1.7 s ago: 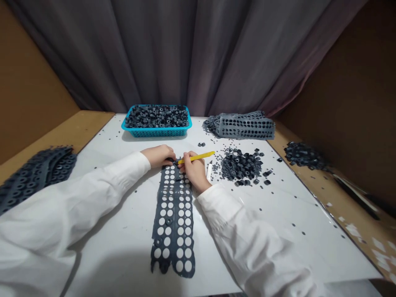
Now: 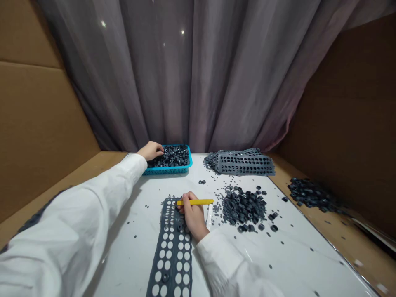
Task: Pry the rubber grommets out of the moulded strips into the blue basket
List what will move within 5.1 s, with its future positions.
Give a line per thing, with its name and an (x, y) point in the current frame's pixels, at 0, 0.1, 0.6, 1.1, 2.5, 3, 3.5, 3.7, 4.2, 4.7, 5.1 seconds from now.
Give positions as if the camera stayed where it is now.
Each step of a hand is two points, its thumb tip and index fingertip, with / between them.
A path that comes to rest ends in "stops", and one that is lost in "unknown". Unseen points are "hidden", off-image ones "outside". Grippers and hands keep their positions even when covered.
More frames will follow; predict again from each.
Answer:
yellow craft knife: (196, 202) (197, 202) (197, 202) (200, 199) (159, 189) (160, 155) (163, 148) (189, 162) (186, 202) (213, 163) (267, 121)
emptied grey rubber strip: (173, 250) (173, 250) (173, 250) (173, 250) (173, 250) (173, 250) (173, 250) (173, 250) (174, 258) (190, 217) (227, 160)
left hand: (164, 153)/(164, 153) (166, 155)/(167, 155) (162, 153)/(163, 150) (151, 151)/(150, 151) (138, 166)/(136, 164) (154, 184)/(156, 181) (154, 173)/(156, 173) (146, 159)/(146, 157) (145, 163)/(139, 156) (179, 238)/(185, 220) (216, 170)/(213, 168)
right hand: (185, 193)/(183, 203) (185, 193)/(183, 203) (188, 192)/(185, 202) (188, 187)/(185, 194) (152, 184)/(150, 186) (155, 153)/(155, 152) (156, 143)/(161, 142) (177, 155)/(185, 155) (182, 202)/(182, 195) (200, 163)/(209, 153) (252, 123)/(265, 116)

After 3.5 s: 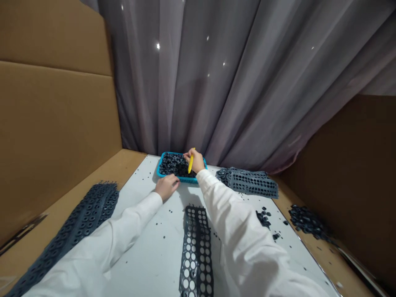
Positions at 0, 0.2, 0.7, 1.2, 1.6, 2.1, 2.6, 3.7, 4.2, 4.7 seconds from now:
yellow craft knife: (191, 162) (217, 181) (206, 213) (242, 188) (286, 158) (289, 196) (271, 228) (189, 267) outside outside
emptied grey rubber strip: (197, 250) (197, 250) (197, 260) (215, 229) (245, 182) (252, 181) stops
grey rubber strip with grommets: hidden hidden hidden hidden hidden hidden (76, 241) (164, 245) (193, 241) (196, 240)
left hand: (178, 181)/(178, 181) (172, 167)/(171, 165) (171, 172)/(166, 163) (206, 244)/(207, 229) (236, 190)/(232, 187) (231, 188)/(228, 181) (94, 246)/(93, 241) (151, 236)/(147, 223) (193, 201)/(188, 191) (199, 198)/(190, 178)
right hand: (185, 156)/(190, 156) (206, 172)/(213, 173) (202, 212)/(204, 207) (231, 185)/(238, 179) (273, 156)/(285, 153) (282, 188)/(286, 191) (257, 214)/(266, 216) (174, 258)/(188, 249) (202, 283)/(216, 278) outside

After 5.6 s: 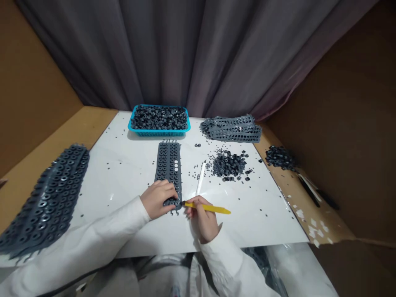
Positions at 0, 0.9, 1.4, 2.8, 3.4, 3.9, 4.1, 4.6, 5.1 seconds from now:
yellow craft knife: (207, 208) (201, 215) (211, 212) (206, 204) (201, 200) (200, 200) (201, 201) (201, 201) (196, 198)
left hand: (174, 204)/(176, 200) (180, 206)/(177, 207) (175, 187)/(178, 184) (174, 177)/(177, 175) (178, 194)/(176, 195) (179, 192)/(178, 196) (178, 195)/(178, 195) (177, 194)/(175, 195) (176, 176)/(175, 178)
right hand: (195, 198)/(188, 204) (191, 205)/(185, 211) (197, 200)/(189, 206) (193, 194)/(187, 199) (191, 192)/(185, 198) (190, 194)/(184, 199) (190, 194)/(184, 199) (191, 195)/(185, 199) (188, 192)/(183, 198)

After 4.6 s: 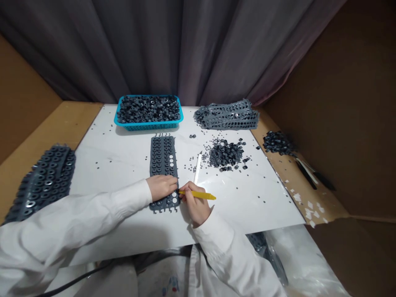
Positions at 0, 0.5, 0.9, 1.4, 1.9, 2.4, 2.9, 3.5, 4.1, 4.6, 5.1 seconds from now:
yellow craft knife: (198, 194) (192, 191) (200, 185) (199, 185) (182, 184) (201, 181) (194, 185) (193, 185) (195, 179) (191, 177) (197, 173)
handful of black rubber grommets: hidden hidden (166, 178) (161, 184) (163, 170) (159, 169) (168, 178) (168, 176) (167, 174) (166, 172) (165, 170)
left hand: (174, 188)/(172, 189) (170, 171)/(169, 173) (172, 175)/(172, 178) (172, 175)/(171, 178) (170, 173)/(167, 170) (164, 164)/(164, 164) (172, 182)/(176, 181) (172, 168)/(171, 170) (174, 179)/(178, 177) (176, 176)/(176, 180) (170, 166)/(170, 167)
right hand: (187, 188)/(181, 194) (184, 187)/(179, 193) (189, 179)/(183, 185) (187, 179)/(182, 185) (174, 175)/(176, 176) (192, 173)/(185, 181) (186, 177)/(186, 188) (185, 177)/(185, 188) (187, 172)/(185, 183) (184, 172)/(183, 180) (187, 166)/(187, 177)

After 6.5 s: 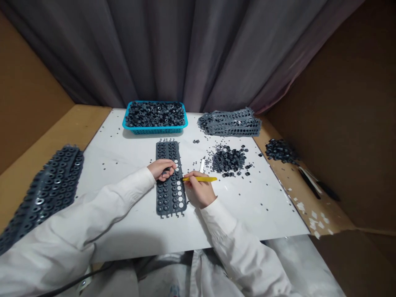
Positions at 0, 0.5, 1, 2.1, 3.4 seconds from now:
yellow craft knife: (200, 179) (196, 174) (195, 174) (199, 173) (210, 172)
handful of black rubber grommets: (167, 170) hidden hidden hidden (165, 154)
left hand: (176, 165)/(174, 167) (177, 174)/(182, 174) (178, 178)/(175, 181) (179, 172)/(180, 172) (169, 149)/(167, 154)
right hand: (190, 178)/(184, 179) (188, 174)/(184, 180) (188, 174)/(187, 182) (189, 171)/(185, 174) (198, 168)/(193, 167)

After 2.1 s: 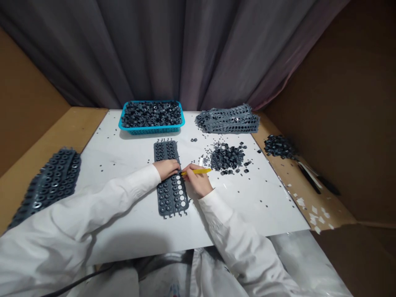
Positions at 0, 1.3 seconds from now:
yellow craft knife: (197, 172) (207, 170)
left hand: (177, 171)/(178, 172) (165, 148)/(163, 154)
right hand: (187, 170)/(183, 174) (196, 166)/(190, 166)

